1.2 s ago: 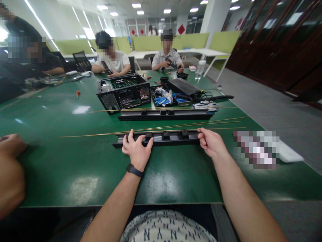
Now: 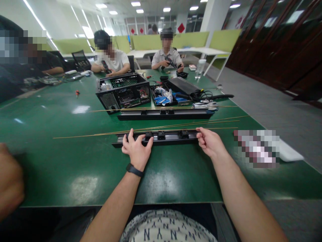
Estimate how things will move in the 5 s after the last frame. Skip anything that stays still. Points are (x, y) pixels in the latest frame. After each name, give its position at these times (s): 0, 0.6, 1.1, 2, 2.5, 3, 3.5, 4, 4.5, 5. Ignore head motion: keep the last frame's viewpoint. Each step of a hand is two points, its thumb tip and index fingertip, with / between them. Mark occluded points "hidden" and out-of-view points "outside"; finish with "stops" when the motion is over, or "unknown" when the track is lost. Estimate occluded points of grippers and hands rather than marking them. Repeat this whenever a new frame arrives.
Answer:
long thin brass rod: (150, 132) (149, 132) (148, 132) (146, 133) (146, 133) (145, 133) (143, 133) (143, 133) (145, 132) (146, 132)
left hand: (150, 138)/(146, 137) (150, 139)/(141, 133) (164, 145)/(162, 138) (165, 140)/(167, 132) (168, 139)/(170, 133) (169, 142)/(170, 133) stops

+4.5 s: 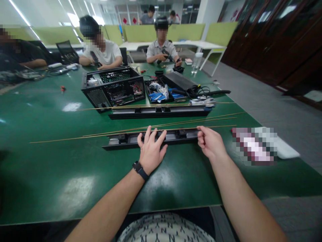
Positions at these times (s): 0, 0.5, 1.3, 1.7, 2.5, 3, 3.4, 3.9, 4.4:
right hand: (199, 126)/(199, 127) (200, 124)/(201, 127) (202, 126)/(202, 127) (201, 126)/(201, 127) (201, 126)/(202, 127) (203, 125)/(204, 127) (204, 125)/(205, 127) (199, 126)/(198, 127) (198, 126)/(198, 127)

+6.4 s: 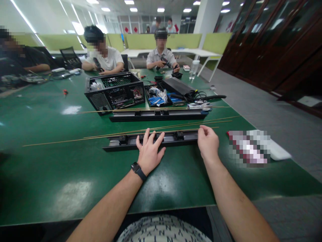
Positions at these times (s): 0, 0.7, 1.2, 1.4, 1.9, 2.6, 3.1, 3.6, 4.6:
long thin brass rod: (129, 135) (127, 135) (124, 135) (123, 136) (123, 136) (121, 136) (121, 135) (124, 135) (121, 136)
right hand: (199, 129)/(199, 127) (194, 130)/(193, 127) (193, 131)/(194, 127) (192, 131)/(192, 128) (195, 130)/(195, 128) (192, 131)/(191, 129) (190, 131)/(190, 129) (191, 131)/(192, 130) (189, 132)/(188, 129)

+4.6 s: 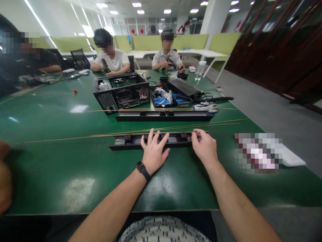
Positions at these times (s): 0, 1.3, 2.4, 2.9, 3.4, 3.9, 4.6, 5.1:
long thin brass rod: (126, 135) (123, 135) (129, 135) (132, 134) (134, 134) (134, 134) (135, 134) (137, 134)
left hand: (167, 148)/(168, 134) (167, 148)/(168, 134) (167, 148)/(168, 134) (167, 148)/(168, 134) (167, 148)/(168, 134) (167, 148)/(168, 134) (166, 146)/(168, 135) (160, 141)/(161, 134)

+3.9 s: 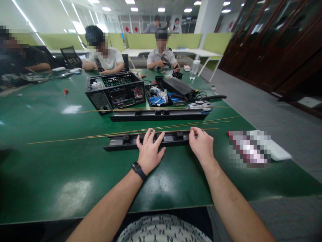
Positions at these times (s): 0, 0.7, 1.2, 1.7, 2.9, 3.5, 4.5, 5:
left hand: (163, 147)/(164, 133) (163, 145)/(164, 134) (156, 140)/(157, 134) (148, 139)/(152, 133) (142, 141)/(147, 131) (144, 140)/(148, 130) (158, 139)/(154, 131) (160, 140)/(156, 130)

